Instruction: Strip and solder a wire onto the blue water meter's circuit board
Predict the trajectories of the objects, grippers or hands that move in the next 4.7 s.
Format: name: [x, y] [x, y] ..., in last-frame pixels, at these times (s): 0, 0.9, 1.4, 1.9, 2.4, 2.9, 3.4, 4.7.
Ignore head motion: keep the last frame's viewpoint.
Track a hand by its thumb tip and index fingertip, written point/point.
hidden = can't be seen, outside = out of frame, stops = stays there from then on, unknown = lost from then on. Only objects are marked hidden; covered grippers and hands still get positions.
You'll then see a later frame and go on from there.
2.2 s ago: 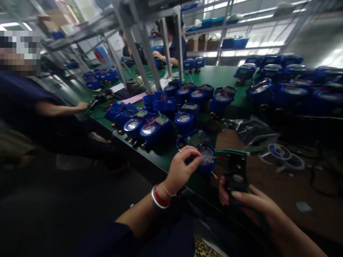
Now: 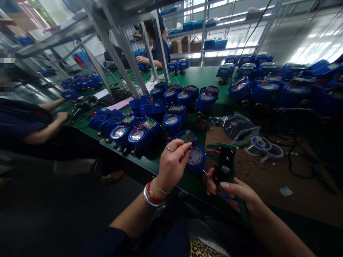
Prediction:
green and black wire stripper: [227, 173] [219, 169] [219, 169] [217, 170] [221, 169] [232, 157] [223, 154] [222, 150]
thin meter lead wire: [192, 145] [197, 149] [198, 150] [197, 150] [197, 152] [191, 148] [189, 145] hidden
left hand: [189, 152]/[193, 145] [196, 152]/[197, 153] [195, 153]/[198, 153] [195, 153]/[197, 153] [195, 153]/[197, 155] [190, 151]/[191, 152] [186, 151]/[188, 150] [165, 159]/[166, 154]
right hand: [222, 184]/[210, 176] [215, 179]/[210, 180] [214, 180]/[210, 182] [212, 180]/[208, 181] [216, 180]/[209, 177] [223, 159]/[222, 158] [222, 159]/[224, 154] [244, 137]/[239, 141]

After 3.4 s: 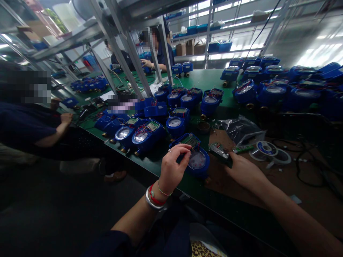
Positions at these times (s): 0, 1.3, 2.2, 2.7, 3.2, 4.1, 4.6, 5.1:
green and black wire stripper: [227, 158] [236, 158] stops
left hand: [189, 154]/[191, 154] [167, 162]/[169, 156] [163, 162]/[163, 153] [164, 164]/[164, 154] [163, 165]/[165, 155] [211, 181]/[212, 170] unknown
right hand: [226, 163]/[227, 157] [249, 142]/[244, 145] [239, 139]/[235, 143] unknown

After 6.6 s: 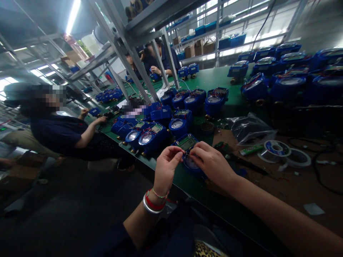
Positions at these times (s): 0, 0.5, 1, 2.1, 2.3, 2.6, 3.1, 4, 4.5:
thin meter lead wire: [185, 152] [186, 153] [186, 153] [188, 155] [189, 154] [188, 155] [186, 154] [189, 158] [184, 152]
left hand: [183, 152]/[182, 150] [185, 153]/[184, 151] [184, 153]/[184, 152] [186, 155]/[187, 156] [186, 155]/[187, 157] [187, 156]/[188, 157] [183, 159]/[183, 154] [183, 167]/[191, 161] [180, 157]/[184, 156]
right hand: [192, 155]/[191, 158] [192, 156]/[191, 159] [191, 156]/[192, 158] [193, 155]/[192, 157] [194, 155]/[194, 157] [191, 158]/[191, 157] [200, 150]/[195, 151] [196, 154]/[195, 156] [214, 129]/[216, 117]

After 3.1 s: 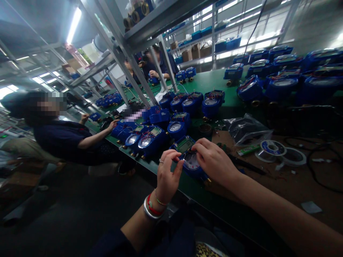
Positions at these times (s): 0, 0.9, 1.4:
left hand: [181, 161]/[181, 156] [181, 169]/[189, 163] [178, 159]/[182, 158]
right hand: [198, 152]/[193, 152] [194, 155]/[192, 158] [211, 131]/[213, 119]

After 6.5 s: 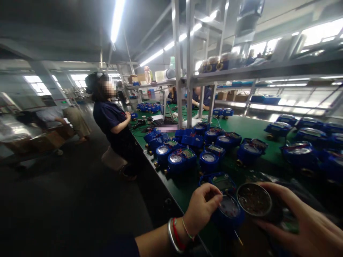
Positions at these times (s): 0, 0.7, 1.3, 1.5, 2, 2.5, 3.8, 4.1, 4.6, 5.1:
round tin of flux: [257, 201] [237, 202] [254, 192] [256, 180] [249, 187] [246, 183] stops
thin meter lead wire: [223, 196] [229, 193] [227, 192] [225, 192] [229, 194] [226, 195] [229, 191] [230, 192] [231, 193] [232, 194]
left hand: [223, 196]/[221, 196] [228, 192]/[227, 195] [225, 191]/[225, 195] [223, 191]/[223, 195] [225, 197]/[226, 201] [223, 195]/[224, 198] [226, 191]/[226, 194] stops
right hand: [255, 215]/[256, 186] [244, 215]/[240, 186] [253, 204]/[256, 174] [252, 189]/[259, 168] [246, 188]/[244, 179] [232, 201]/[227, 201] [246, 204]/[235, 194] [252, 198]/[241, 190] [342, 192]/outside outside

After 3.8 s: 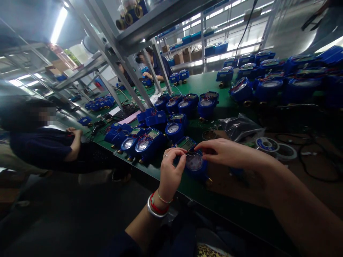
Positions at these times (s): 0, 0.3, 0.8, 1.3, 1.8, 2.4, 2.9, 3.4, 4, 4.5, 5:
green and black wire stripper: [231, 162] [231, 162] [231, 162] [231, 162] [231, 162] [228, 157] outside outside outside stops
black soldering iron: hidden hidden hidden [307, 103] [297, 105] [304, 104] [304, 104] [304, 104] [296, 105] [321, 101] [333, 193]
right hand: [203, 157]/[195, 152] [206, 149]/[198, 147] [264, 110]/[268, 108] [279, 108]/[287, 103] [277, 111]/[289, 105] [230, 163]/[231, 150] outside outside [275, 105]/[277, 106] [296, 103]/[300, 103] [309, 189]/[321, 185]

